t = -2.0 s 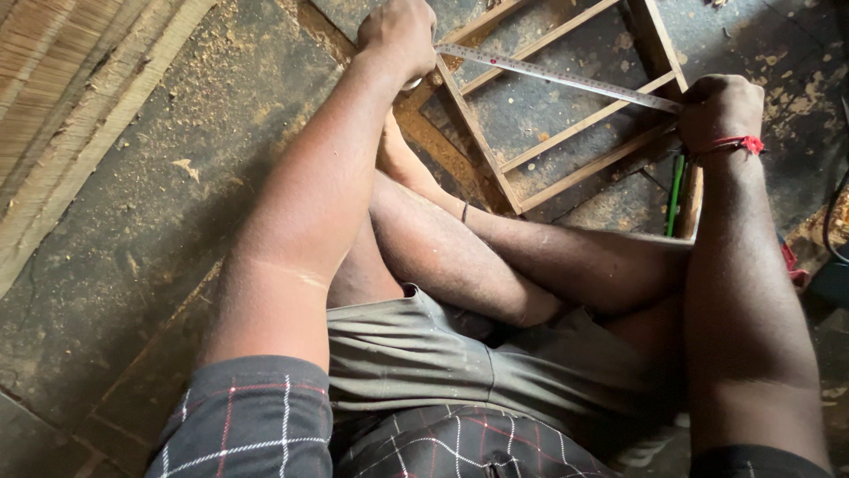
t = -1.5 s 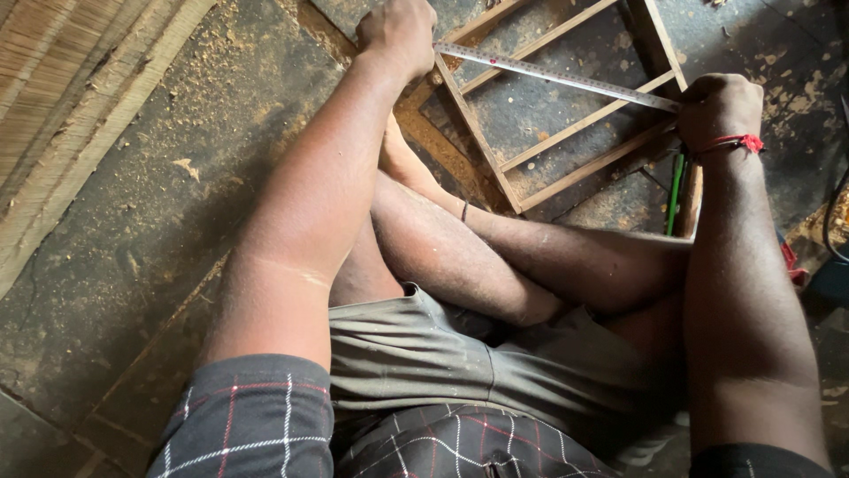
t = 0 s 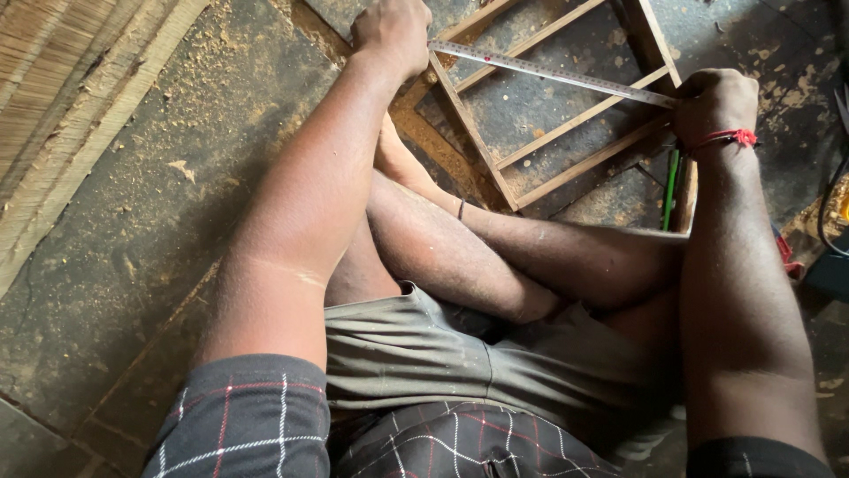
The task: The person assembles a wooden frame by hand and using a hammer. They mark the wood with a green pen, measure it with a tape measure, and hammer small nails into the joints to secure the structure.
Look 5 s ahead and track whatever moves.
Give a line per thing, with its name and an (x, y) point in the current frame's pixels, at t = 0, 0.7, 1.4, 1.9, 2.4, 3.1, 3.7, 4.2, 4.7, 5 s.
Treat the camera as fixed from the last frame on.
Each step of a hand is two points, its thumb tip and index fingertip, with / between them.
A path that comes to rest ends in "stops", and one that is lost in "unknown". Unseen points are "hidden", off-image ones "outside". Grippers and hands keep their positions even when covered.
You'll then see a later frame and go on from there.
left hand: (412, 48)/(407, 28) (415, 47)/(411, 33) (418, 55)/(415, 38) (414, 57)/(419, 38) (413, 54)/(418, 37) (417, 46)/(423, 36) (421, 44)/(419, 39) stops

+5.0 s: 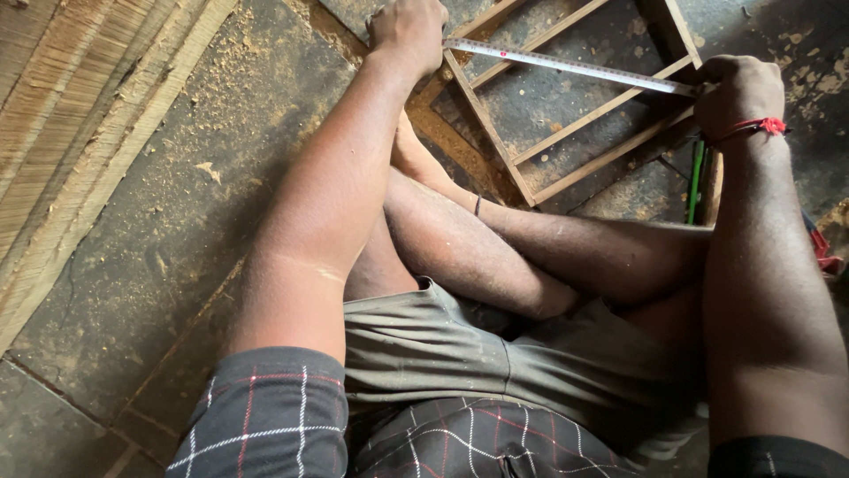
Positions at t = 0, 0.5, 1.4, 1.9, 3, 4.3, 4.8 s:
tape measure: (554, 64) (555, 63) (555, 61) (554, 63) (552, 66) (563, 34) outside
left hand: (429, 40)/(427, 31) (430, 34)/(428, 31) (434, 18)/(425, 24) (430, 28)/(422, 26) (426, 43)/(421, 28) (406, 36)/(417, 25) outside
right hand: (707, 82)/(695, 75) (711, 82)/(694, 77) (711, 79)/(695, 79) (712, 86)/(694, 78) (706, 87)/(690, 83) (746, 41)/(733, 22) (610, 153)/(641, 156)

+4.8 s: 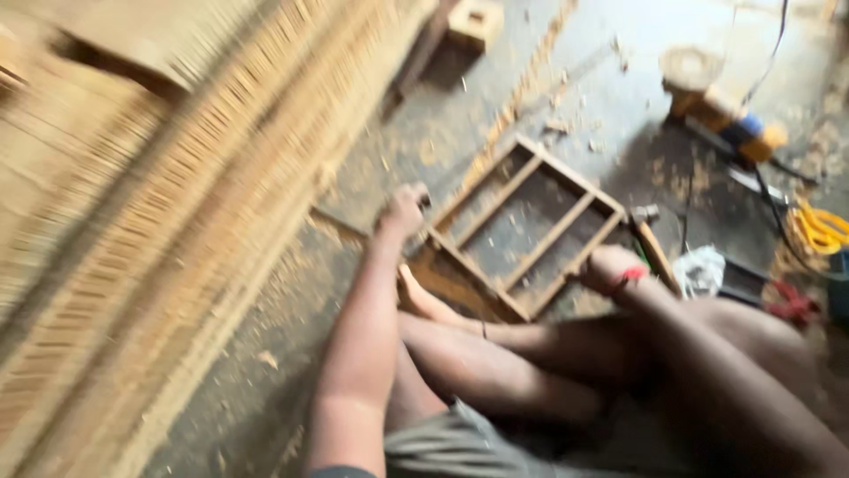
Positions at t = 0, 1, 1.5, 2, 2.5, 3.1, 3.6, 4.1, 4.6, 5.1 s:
tape measure: (423, 203) (428, 218) (439, 212) (431, 208) (486, 186) (482, 203) (489, 213) (492, 215) (490, 231) (500, 222)
wooden frame with crossbars: (525, 228) (505, 247) (515, 251) (524, 236) (511, 227) (515, 222) (512, 231) (507, 220) stops
left hand: (421, 200)/(424, 193) (414, 229)/(428, 217) (426, 218)/(437, 211) (425, 212)/(434, 205) (416, 221)/(427, 215) (411, 240)/(419, 234) (412, 250)/(423, 247) (413, 249)/(423, 251) (417, 260)/(421, 263) (422, 250)/(418, 248)
right hand: (566, 275)/(591, 272) (567, 223)/(563, 214) (554, 202)/(555, 190) (536, 237)/(534, 199) (537, 215)/(516, 195) (562, 212)/(556, 190) (570, 204)/(578, 203) (598, 184)/(594, 174) (581, 191)/(578, 187) (599, 187)/(596, 188)

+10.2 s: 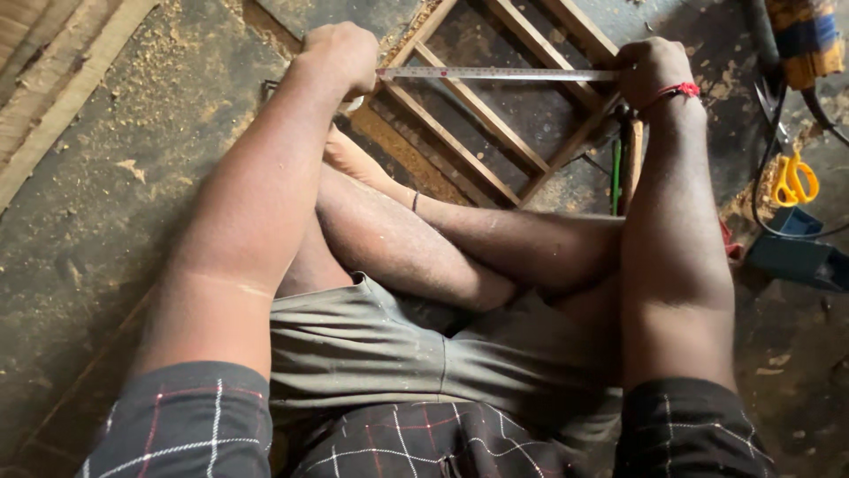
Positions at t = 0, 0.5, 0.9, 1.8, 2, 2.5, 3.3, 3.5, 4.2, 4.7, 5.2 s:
tape measure: (486, 74) outside (309, 82) (325, 155) stops
wooden frame with crossbars: (507, 82) (507, 82) (507, 82) (549, 56) (544, 5) outside (570, 11) (566, 24) (567, 23) (531, 69) (540, 69)
left hand: (363, 84)/(360, 69) (420, 19)/(412, 20) (366, 52)/(355, 39) (451, 101)/(429, 91) (445, 74)/(434, 77) (429, 69)/(425, 50) (442, 75)/(446, 74) (446, 79)/(445, 82) (430, 40)/(428, 39) (449, 84)/(438, 93) (394, 12)/outside
right hand: (621, 71)/(614, 65) (663, 34)/outside (588, 172)/(605, 176) (598, 138)/(620, 145) (612, 163)/(638, 160) (669, 134)/(698, 100) (687, 124)/(696, 100) (699, 117)/(702, 93) (753, 167)/(783, 138) (698, 135)/(701, 102) (700, 111)/(696, 90)

